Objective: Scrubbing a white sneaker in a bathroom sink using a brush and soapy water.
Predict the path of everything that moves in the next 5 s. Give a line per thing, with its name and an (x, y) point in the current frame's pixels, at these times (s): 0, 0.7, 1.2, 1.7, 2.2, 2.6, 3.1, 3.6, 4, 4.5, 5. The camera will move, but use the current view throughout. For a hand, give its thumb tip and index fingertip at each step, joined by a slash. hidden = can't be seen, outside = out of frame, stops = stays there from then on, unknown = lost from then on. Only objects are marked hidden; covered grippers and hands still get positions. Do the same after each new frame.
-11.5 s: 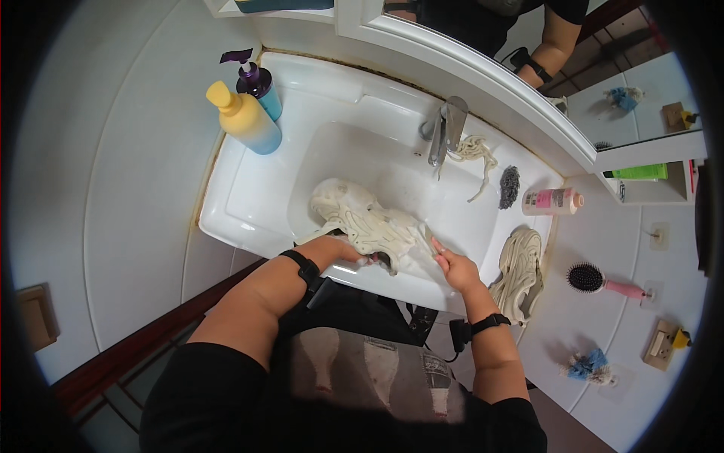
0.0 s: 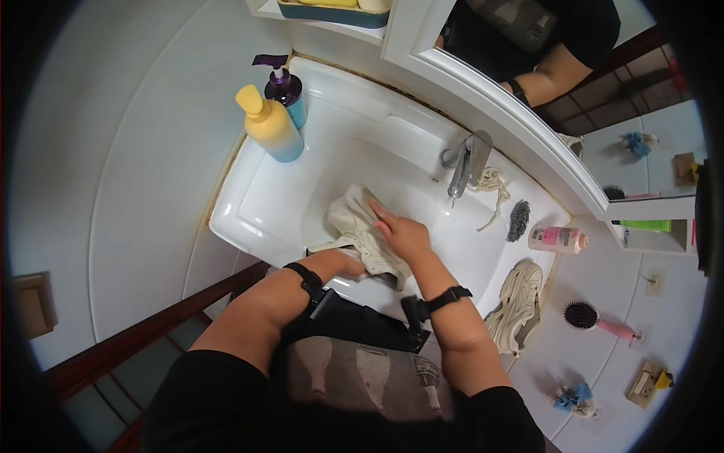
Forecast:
white sneaker: hidden (373, 214) (378, 216) (382, 218) (383, 219) (378, 219) (386, 219) (388, 223) (383, 224) (386, 228) (372, 222)
scrubbing brush: (366, 205) (388, 201) (382, 183) (396, 218) (389, 246) (374, 174) (399, 198) (411, 232) (400, 172) (424, 173) (411, 175)
right hand: (379, 227)/(376, 206) (394, 221)/(393, 199) (387, 203)/(386, 182) (399, 235)/(398, 214) (395, 257)/(392, 237) (378, 194)/(378, 175) (400, 219)/(403, 197) (409, 251)/(412, 230) (404, 195)/(408, 173) (422, 196)/(426, 170) (408, 207)/(420, 168)

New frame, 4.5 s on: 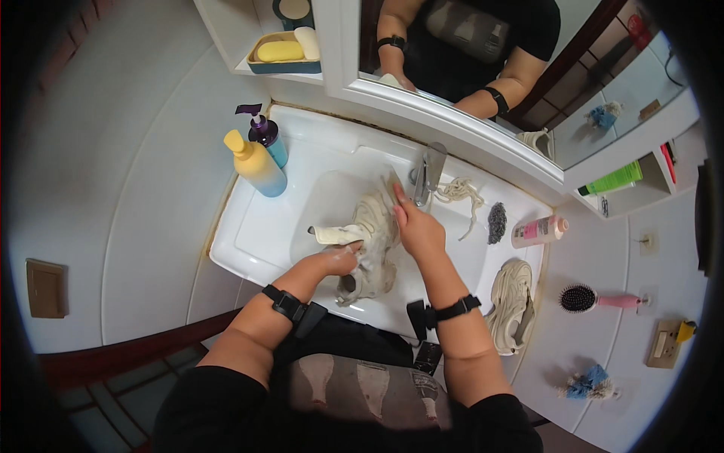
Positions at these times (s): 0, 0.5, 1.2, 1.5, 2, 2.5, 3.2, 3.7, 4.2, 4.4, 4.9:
white sneaker: (371, 249) (353, 241) (343, 247) (342, 249) (350, 251) (354, 246) (364, 245) (359, 247) (366, 255) stops
scrubbing brush: (395, 193) (382, 195) (371, 245) (355, 229) (379, 250) (382, 250) (401, 240) (390, 237) (378, 206) (396, 230) (397, 217)
left hand: (354, 257)/(361, 244) (330, 271)/(330, 254) (352, 227)/(352, 188) (343, 237)/(352, 198) (352, 242)/(365, 198) (356, 237)/(365, 191) (376, 238)/(380, 194) (370, 238)/(373, 195) (380, 247)/(386, 212) (377, 250)/(389, 207) (389, 247)/(391, 203)
right hand: (395, 213)/(396, 190) (383, 223)/(390, 188) (382, 263)/(379, 235) (375, 249)/(359, 222) (398, 268)/(385, 242) (403, 267)/(388, 241) (415, 260)/(405, 229) (409, 257)/(394, 229) (401, 229)/(385, 198) (416, 250)/(402, 221) (419, 235)/(403, 204)

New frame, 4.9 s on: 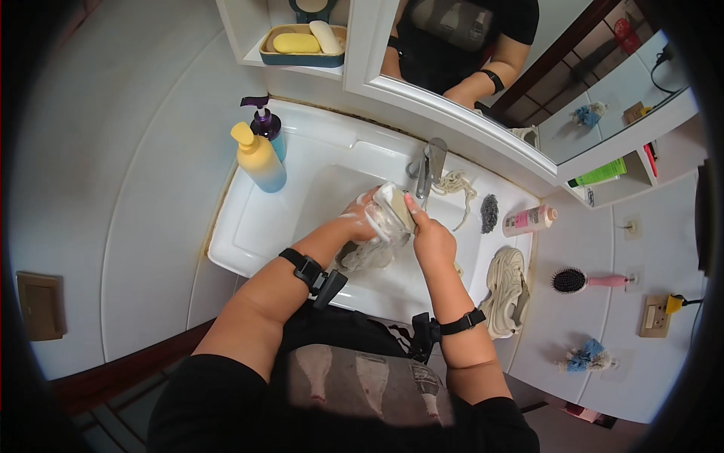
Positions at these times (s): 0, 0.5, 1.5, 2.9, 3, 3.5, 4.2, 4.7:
scrubbing brush: (400, 208) (406, 241) (408, 208) (397, 252) (400, 253) (397, 251) (410, 251) (409, 231)
left hand: (391, 238)/(392, 195) (390, 235)/(397, 195) (392, 247)/(395, 207) (381, 250)/(393, 209) (382, 252)/(394, 210) (380, 249)/(393, 207) (385, 263)/(402, 224) (340, 257)/(365, 225)
right hand: (422, 225)/(407, 196) (421, 256)/(410, 227) (425, 231)/(414, 204) (421, 267)/(407, 239) (421, 269)/(408, 241) (419, 268)/(404, 243) (429, 265)/(415, 241) (411, 242)/(411, 223)

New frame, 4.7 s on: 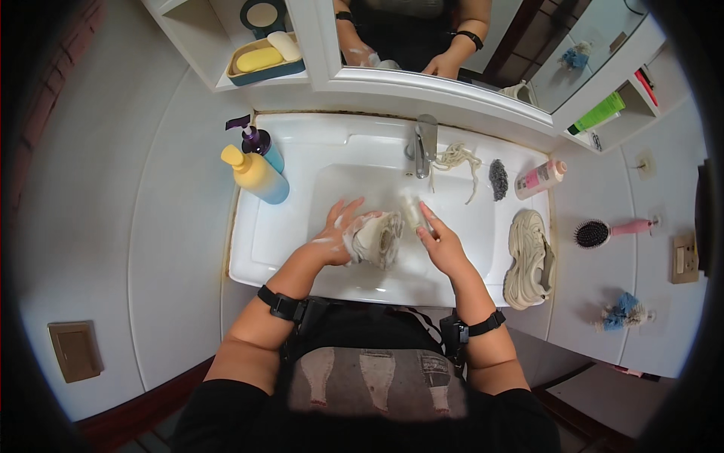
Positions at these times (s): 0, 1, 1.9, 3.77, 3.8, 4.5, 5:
white sneaker: (376, 239) (407, 238) (431, 231) (423, 249) stops
scrubbing brush: (417, 215) (421, 241) (480, 270) (449, 262) (452, 268) (459, 273) (460, 270)
left hand: (356, 254)/(374, 218) (392, 263)/(391, 237) (427, 235)/(429, 236) (416, 258)/(427, 231) stops
right hand: (422, 226)/(419, 206) (429, 257)/(429, 240) (479, 290)/(483, 271) (453, 278)/(453, 261) (456, 286)/(455, 269) (462, 290)/(461, 274) (464, 287)/(464, 270)

